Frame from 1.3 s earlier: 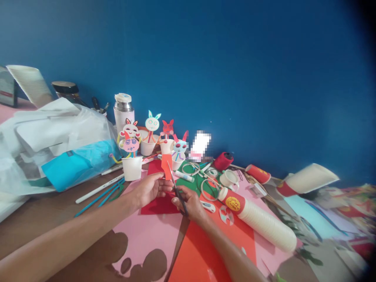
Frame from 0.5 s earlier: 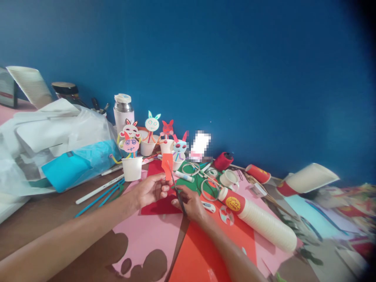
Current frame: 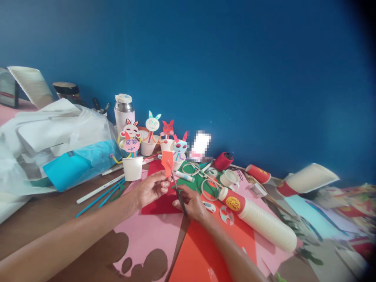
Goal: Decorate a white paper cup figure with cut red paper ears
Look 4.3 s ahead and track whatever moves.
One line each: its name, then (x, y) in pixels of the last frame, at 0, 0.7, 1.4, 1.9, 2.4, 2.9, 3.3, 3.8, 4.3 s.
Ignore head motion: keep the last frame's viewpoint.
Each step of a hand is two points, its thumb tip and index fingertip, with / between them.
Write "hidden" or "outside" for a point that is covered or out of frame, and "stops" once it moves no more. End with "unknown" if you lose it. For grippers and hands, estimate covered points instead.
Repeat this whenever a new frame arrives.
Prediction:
left hand: (167, 177)/(166, 175) (159, 167)/(158, 161) (170, 179)/(168, 178) (167, 174)/(163, 176) stops

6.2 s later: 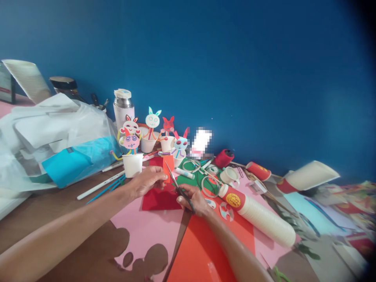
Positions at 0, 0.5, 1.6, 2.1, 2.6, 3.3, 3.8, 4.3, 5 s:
larger red paper piece: (168, 166) (170, 168) (173, 167) (174, 164) (173, 162) (168, 152) (167, 153) (168, 154) (170, 159)
left hand: (169, 177)/(164, 178) (168, 179)/(165, 179) (168, 174)/(174, 180) (170, 176)/(172, 178) (168, 174)/(168, 176) (160, 161)/(159, 163) (160, 161)/(159, 162) (158, 162)/(158, 164) (162, 166)/(161, 169)

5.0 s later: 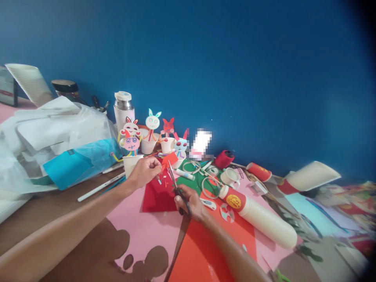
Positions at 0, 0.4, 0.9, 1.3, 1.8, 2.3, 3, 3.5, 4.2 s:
black-handled scissors: (177, 190) (174, 195) (175, 193) (175, 199) stops
larger red paper piece: (170, 160) (158, 146) (168, 161) (174, 173) (182, 184) (202, 169) (190, 182) stops
small red paper ear cutout: hidden hidden hidden hidden hidden (171, 190) (171, 176) (174, 179) (175, 184)
left hand: (162, 168)/(161, 170) (153, 153)/(151, 156) (164, 168)/(162, 171) (169, 179)/(167, 182) (174, 188)/(173, 191) (176, 186)/(171, 190) (170, 176)/(169, 179) (173, 182)/(171, 185) (176, 184)/(174, 189)
right hand: (175, 196)/(174, 195) (176, 207)/(176, 193) (180, 205)/(181, 198) (184, 192)/(183, 191) (187, 181)/(187, 191) (202, 172)/(201, 181) (193, 181)/(195, 185) (184, 184)/(183, 189) (179, 188)/(180, 194)

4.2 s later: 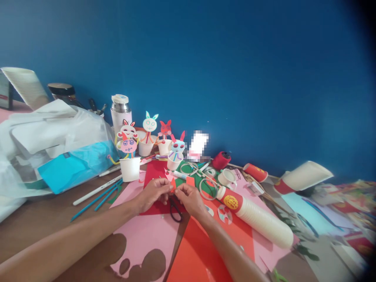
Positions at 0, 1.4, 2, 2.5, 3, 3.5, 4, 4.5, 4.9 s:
black-handled scissors: (172, 204) (172, 196) (178, 187) (174, 192) stops
small red paper ear cutout: (173, 186) (163, 172) (159, 172) (161, 172) stops
left hand: (174, 186)/(171, 191) (163, 174)/(161, 178) (159, 170)/(158, 172) (161, 174)/(160, 175) (163, 176)/(162, 177) stops
right hand: (176, 190)/(178, 196) (177, 205)/(182, 200) (180, 192)/(177, 197) (172, 203)/(174, 200) (173, 201)/(173, 199) stops

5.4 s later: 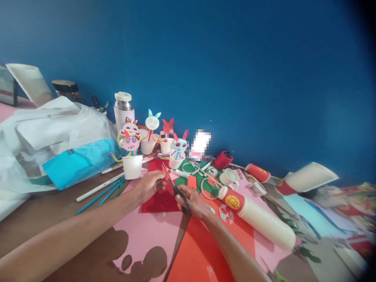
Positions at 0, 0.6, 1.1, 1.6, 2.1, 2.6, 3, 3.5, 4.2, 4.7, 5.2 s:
black-handled scissors: (176, 189) (177, 189) (176, 188) (177, 188) (177, 189) (177, 189) (177, 189) (179, 187) (169, 199) stops
small red paper ear cutout: (165, 172) (166, 175) (167, 177) (168, 178) (168, 180) (168, 180) (169, 180) (169, 179) (168, 177) (173, 186) (174, 189)
left hand: (166, 177)/(165, 178) (167, 177)/(165, 178) (167, 178)/(166, 179) (167, 179)/(166, 179) (167, 179)/(167, 179) (167, 179)/(166, 180) (167, 179)/(167, 180) (169, 179)/(167, 180) (167, 174)/(167, 182) (174, 184)/(170, 190) (174, 190)/(171, 193)
right hand: (176, 197)/(175, 196) (177, 196)/(176, 195) (176, 196)/(176, 195) (177, 196)/(177, 195) (178, 195)/(178, 196) (178, 195)/(178, 196) (177, 195)/(178, 195) (177, 193)/(177, 193) (175, 207)/(173, 197) (180, 188)/(179, 192) (177, 191)/(178, 193)

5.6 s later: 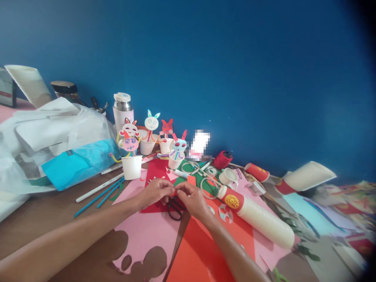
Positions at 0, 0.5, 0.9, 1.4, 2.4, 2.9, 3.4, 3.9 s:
small red paper ear cutout: (175, 191) (171, 182) (169, 181) (170, 181) hidden hidden hidden hidden
white glue stick: (182, 175) (182, 175) (182, 175) (182, 175) (182, 175) (182, 175) (180, 177) (184, 182)
left hand: (174, 190)/(174, 195) (170, 182)/(170, 185) (168, 182)/(168, 182) (168, 181)/(169, 183) (183, 235)/(186, 238) (183, 233)/(187, 237) (179, 208)/(183, 213) (170, 185)/(174, 183)
right hand: (179, 190)/(176, 191) (192, 182)/(189, 183) (198, 182)/(195, 184) (204, 178)/(202, 180) (204, 164)/(200, 167) (186, 176)/(187, 174) (183, 183)/(181, 178) (185, 186)/(184, 182)

